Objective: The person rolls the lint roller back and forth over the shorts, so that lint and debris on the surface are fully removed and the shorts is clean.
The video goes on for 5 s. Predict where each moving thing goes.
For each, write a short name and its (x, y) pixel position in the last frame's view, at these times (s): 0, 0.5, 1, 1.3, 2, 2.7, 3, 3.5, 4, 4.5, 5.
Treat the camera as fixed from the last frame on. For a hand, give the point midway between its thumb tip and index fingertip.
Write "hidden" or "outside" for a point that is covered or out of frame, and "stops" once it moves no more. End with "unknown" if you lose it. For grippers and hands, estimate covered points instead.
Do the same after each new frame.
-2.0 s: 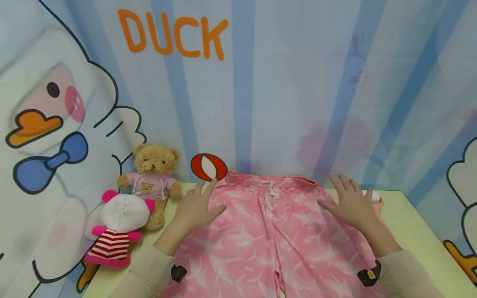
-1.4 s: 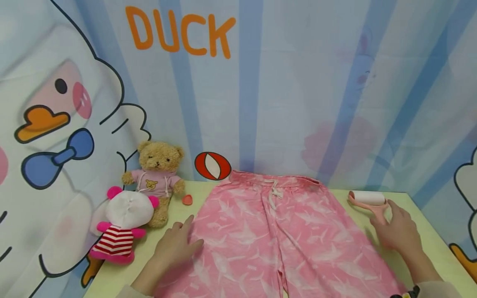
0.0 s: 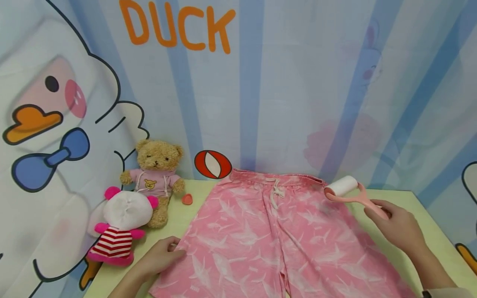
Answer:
lint roller with pink handle: (353, 195) (288, 208) (228, 236) (208, 251) (200, 258) (229, 263) (247, 269) (282, 277) (291, 279) (279, 277) (254, 270)
left hand: (190, 241) (187, 242) (185, 244) (181, 246) stops
right hand: (356, 200) (298, 207) (244, 231) (225, 243) (216, 250) (241, 254) (259, 260) (290, 268) (302, 271) (287, 268) (266, 262)

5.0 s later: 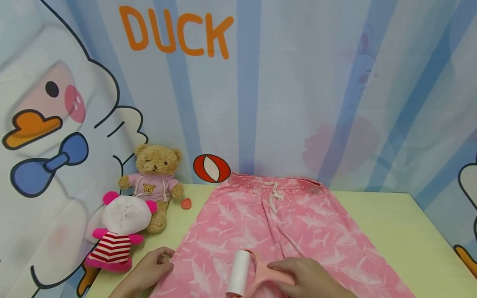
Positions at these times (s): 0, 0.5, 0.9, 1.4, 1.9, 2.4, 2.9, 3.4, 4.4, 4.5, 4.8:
lint roller with pink handle: (254, 274) (224, 267) (204, 265) (196, 264) (206, 246) (217, 218) (218, 217) (231, 220) (282, 235) stops
right hand: (266, 266) (237, 260) (218, 257) (212, 256) (221, 240) (229, 215) (229, 213) (241, 216) (290, 231) stops

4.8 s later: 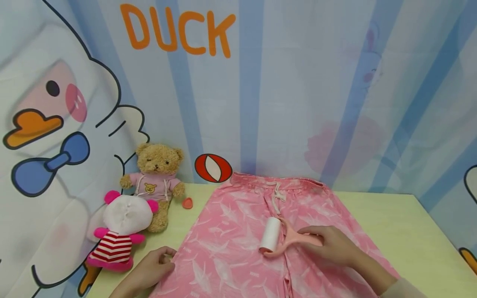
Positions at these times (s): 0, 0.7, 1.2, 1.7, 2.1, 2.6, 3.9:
lint roller with pink handle: (284, 236) (255, 230) (231, 225) (216, 221) (218, 215) (227, 199) (264, 201)
right hand: (292, 232) (265, 224) (242, 220) (227, 216) (230, 211) (237, 197) (271, 198)

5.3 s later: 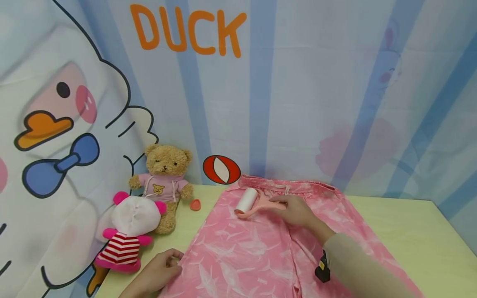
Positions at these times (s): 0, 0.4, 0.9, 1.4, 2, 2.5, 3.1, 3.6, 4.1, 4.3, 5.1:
lint roller with pink handle: (256, 203) (242, 203) (265, 201) (305, 203) (309, 205) (324, 206) (360, 214) (364, 217) (335, 212) (326, 209) (315, 207)
right hand: (265, 200) (253, 201) (276, 199) (313, 202) (317, 203) (332, 205) (365, 214) (369, 218) (342, 210) (333, 208) (323, 207)

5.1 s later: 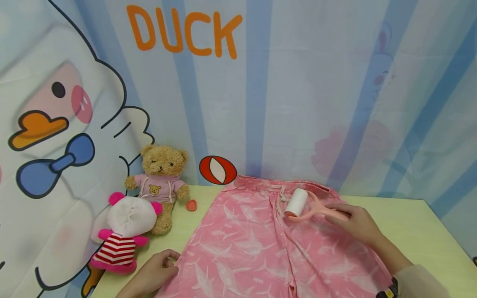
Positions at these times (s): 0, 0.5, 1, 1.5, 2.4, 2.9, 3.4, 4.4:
lint roller with pink handle: (310, 207) (302, 225) (308, 228) (329, 231) (376, 241) (364, 239) (336, 233) (313, 234)
right hand: (318, 206) (312, 221) (317, 224) (338, 228) (382, 237) (371, 235) (343, 229) (323, 229)

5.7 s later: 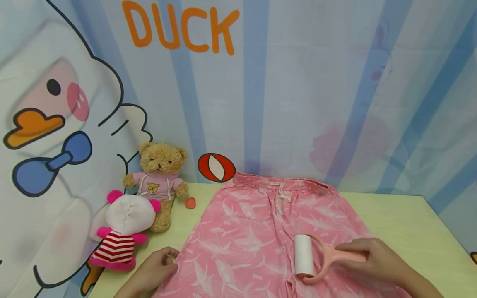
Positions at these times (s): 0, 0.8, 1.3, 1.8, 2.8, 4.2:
lint roller with pink handle: (321, 256) (376, 264) (387, 267) (399, 271) (329, 256) hidden
right hand: (330, 249) (384, 259) unknown

